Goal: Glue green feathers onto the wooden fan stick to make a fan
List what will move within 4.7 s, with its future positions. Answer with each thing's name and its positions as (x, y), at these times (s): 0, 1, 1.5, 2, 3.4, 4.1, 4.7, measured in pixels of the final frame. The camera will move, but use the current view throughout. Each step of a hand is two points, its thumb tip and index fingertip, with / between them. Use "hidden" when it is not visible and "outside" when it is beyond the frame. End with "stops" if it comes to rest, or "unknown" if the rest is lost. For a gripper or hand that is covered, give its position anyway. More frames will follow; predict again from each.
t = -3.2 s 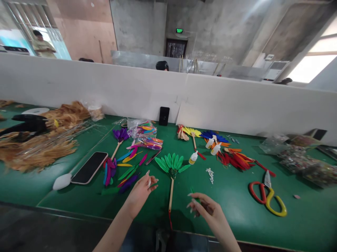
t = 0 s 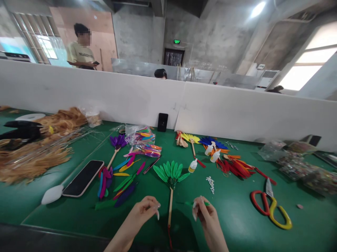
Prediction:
left hand: (161, 205)/(159, 217) (159, 196)/(160, 204) (157, 200)/(155, 208) (159, 202)/(156, 209) stops
right hand: (198, 198)/(195, 208) (194, 192)/(191, 201) stops

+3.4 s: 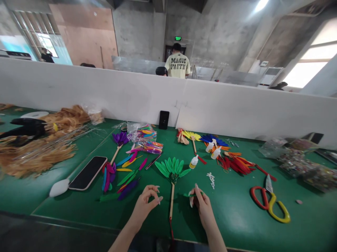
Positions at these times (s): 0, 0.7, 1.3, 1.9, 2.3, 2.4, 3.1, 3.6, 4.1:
small green feather: (186, 195) (186, 195) (187, 195) (188, 194) (188, 181) (187, 179) (189, 177) (190, 179) (186, 176)
left hand: (161, 197)/(159, 202) (161, 197)/(159, 202) (161, 197)/(159, 203) (162, 196)/(161, 198) (163, 189)/(162, 192) (166, 187)/(167, 187) (176, 192)/(181, 183) (177, 196)/(181, 183) (177, 196)/(181, 183)
right hand: (197, 188)/(192, 195) (196, 188)/(191, 195) (196, 188)/(191, 196) (196, 186)/(192, 194) (194, 172)/(190, 180) (192, 170)/(188, 177) (191, 169)/(189, 171) (192, 170)/(190, 173) (187, 167)/(187, 171)

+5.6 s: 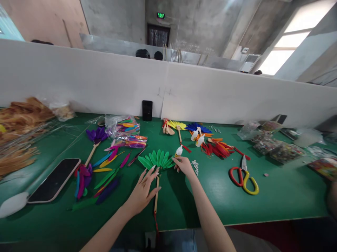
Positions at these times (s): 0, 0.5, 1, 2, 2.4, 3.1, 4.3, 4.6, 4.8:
left hand: (158, 188)/(160, 175) (145, 176)/(146, 165) (153, 185)/(149, 166) (157, 187)/(157, 168) (160, 191)/(162, 172) (162, 196)/(163, 174) stops
right hand: (172, 158)/(171, 162) (176, 161)/(175, 164) (171, 161)/(171, 163) (170, 161)/(169, 160) (169, 160)/(169, 158) (169, 159)/(169, 156) stops

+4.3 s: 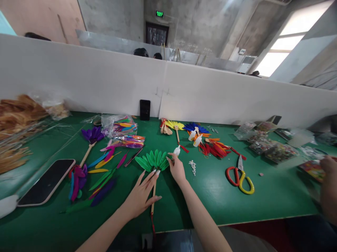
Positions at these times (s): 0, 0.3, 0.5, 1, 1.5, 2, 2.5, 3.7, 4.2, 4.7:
left hand: (159, 197)/(161, 176) (159, 197)/(160, 175) (159, 196)/(160, 175) (155, 188)/(154, 168) (157, 191)/(156, 170) (159, 196)/(159, 174) (160, 198)/(159, 174) (159, 198)/(158, 175) (157, 194)/(156, 172) (152, 183)/(149, 165)
right hand: (168, 158)/(168, 155) (168, 159)/(168, 155) (168, 159)/(168, 155) (168, 159)/(168, 155) (169, 160)/(169, 157) (168, 160)/(169, 154) (169, 171)/(170, 159) (160, 181)/(157, 169) stops

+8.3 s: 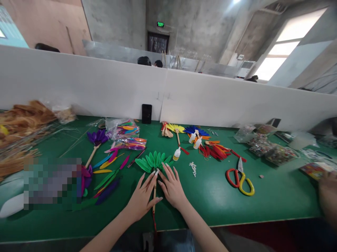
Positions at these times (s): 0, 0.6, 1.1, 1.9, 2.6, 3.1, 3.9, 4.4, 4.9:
left hand: (160, 198)/(159, 176) (154, 190)/(153, 170) (130, 164)/(145, 160) (137, 162)/(144, 167) (138, 168)/(147, 169) (141, 174)/(148, 173) (149, 182)/(151, 184) (147, 180)/(152, 182) (149, 179)/(152, 182)
right hand: (161, 182)/(157, 170) (169, 179)/(164, 169) (173, 182)/(167, 176) (174, 183)/(170, 176) (174, 183)/(171, 176) (173, 184)/(170, 176) (167, 180)/(159, 183) (165, 183)/(154, 193) (167, 183)/(156, 194)

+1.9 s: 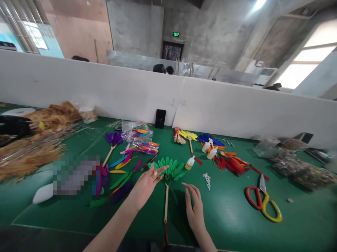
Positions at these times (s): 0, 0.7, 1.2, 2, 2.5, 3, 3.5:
left hand: (154, 166)/(161, 172) (155, 173)/(163, 175) (158, 179)/(163, 179) (165, 189)/(167, 192) (164, 186)/(168, 190) stops
right hand: (188, 193)/(184, 185) (188, 193)/(185, 185) (187, 194)/(184, 185) (183, 189)/(174, 191) (182, 192)/(169, 201) (184, 193)/(170, 202) (187, 193)/(173, 197)

